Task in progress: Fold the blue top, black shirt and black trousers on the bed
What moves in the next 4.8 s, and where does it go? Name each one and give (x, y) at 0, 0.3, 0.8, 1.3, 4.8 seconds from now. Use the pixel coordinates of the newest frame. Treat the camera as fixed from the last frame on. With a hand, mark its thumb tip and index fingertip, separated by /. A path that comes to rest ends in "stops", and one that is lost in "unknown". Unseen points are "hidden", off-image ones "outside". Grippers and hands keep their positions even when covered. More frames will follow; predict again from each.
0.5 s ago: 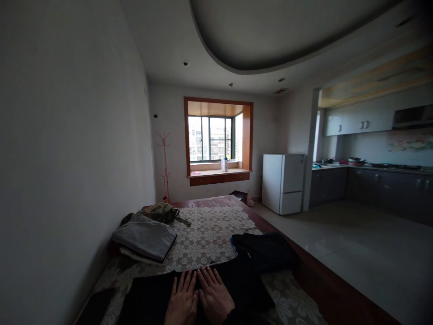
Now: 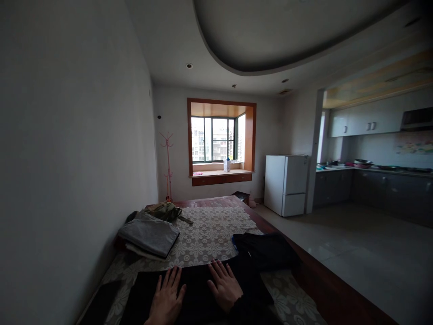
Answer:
left hand: (182, 289)/(181, 272) (153, 295)/(157, 283) (156, 294)/(156, 279) (157, 292)/(156, 278) unknown
right hand: (209, 281)/(209, 265) (231, 275)/(228, 259) (230, 275)/(228, 260) (230, 275)/(228, 260) (169, 284)/(168, 271)

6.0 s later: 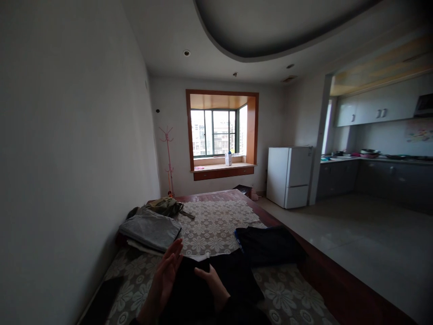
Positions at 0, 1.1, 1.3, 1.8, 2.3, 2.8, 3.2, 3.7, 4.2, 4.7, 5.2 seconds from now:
black garment: (210, 283) (219, 284) (217, 283) (216, 280) (209, 277) (218, 274) (215, 277) (214, 279) (224, 240) (244, 220) (255, 232)
left hand: (172, 256)/(177, 244) (195, 288)/(189, 270) unknown
right hand: (197, 267)/(192, 260) (240, 265)/(237, 251) (240, 265)/(238, 251) (241, 271)/(238, 248) (232, 276)/(234, 252) (236, 273)/(235, 261) (237, 264)/(237, 251) (236, 279)/(229, 268) (238, 228)/(228, 220) (254, 206)/(246, 201) (268, 217)/(259, 214)

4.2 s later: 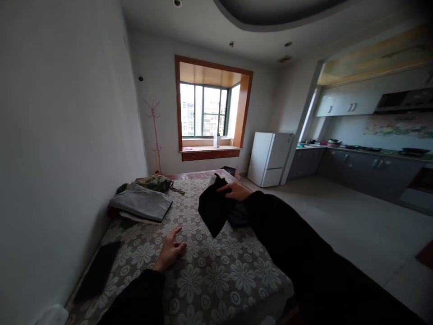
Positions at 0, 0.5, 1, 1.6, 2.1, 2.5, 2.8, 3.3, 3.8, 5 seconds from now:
black garment: (215, 207) (231, 191) (240, 201) (245, 208) (251, 206) stops
blue-grey long-sleeved top: (142, 202) (142, 202) (142, 202) (142, 202) (142, 202) (142, 202) (142, 202) (142, 202) (142, 202) (193, 233)
left hand: (188, 243)/(182, 229) (187, 243)/(185, 232) (187, 243)/(185, 232) (186, 242)/(185, 232) (186, 240)/(185, 232) (186, 240)/(186, 232) (187, 241)/(186, 231) (154, 234)/(151, 225) (163, 234)/(158, 221) (175, 228)/(171, 221)
right hand: (226, 198)/(217, 192) (241, 180)/(234, 177) (251, 189)/(244, 187) (262, 203)/(256, 199) (245, 207)/(246, 200) (231, 209)/(233, 200) (225, 214)/(229, 203) (202, 228)/(204, 217) (203, 228)/(204, 218) unknown

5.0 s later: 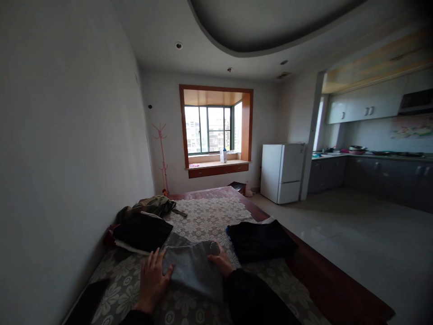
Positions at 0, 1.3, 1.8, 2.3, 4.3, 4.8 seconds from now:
blue-grey long-sleeved top: (193, 267) (190, 259) (192, 264) (185, 259) (191, 261) (194, 312)
left hand: (171, 262)/(167, 252) (172, 265)/(172, 259) (168, 260)/(166, 251) (124, 267)/(125, 257) (124, 260)/(128, 257) (93, 320)/outside

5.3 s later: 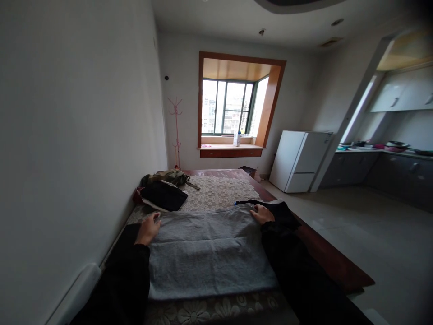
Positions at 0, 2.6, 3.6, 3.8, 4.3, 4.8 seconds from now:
blue-grey long-sleeved top: (208, 250) (219, 286) stops
left hand: (160, 221)/(158, 215) outside (171, 254)/(176, 251) (177, 241)/(179, 237) (180, 239)/(176, 231) (181, 235)/(168, 223)
right hand: (252, 211)/(253, 209) (311, 300)/(303, 293) (246, 245)/(238, 244) (236, 242)/(234, 242) (240, 231)/(237, 229) (242, 226)/(246, 213)

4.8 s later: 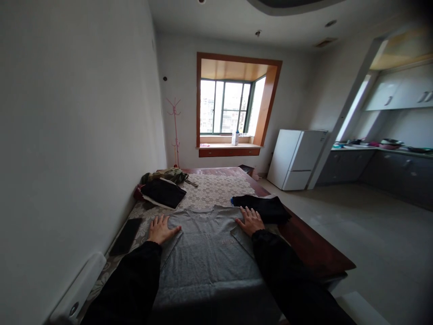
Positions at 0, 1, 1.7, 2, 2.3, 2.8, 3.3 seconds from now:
left hand: (180, 228)/(168, 218) (178, 225)/(167, 216) (176, 231)/(163, 221) (169, 249)/(160, 236) (164, 263)/(158, 245) unknown
right hand: (237, 220)/(241, 208) (237, 221)/(241, 208) (235, 229)/(245, 214) (243, 245)/(247, 231) (250, 256)/(251, 239) (261, 268)/(262, 250) (258, 259)/(258, 241)

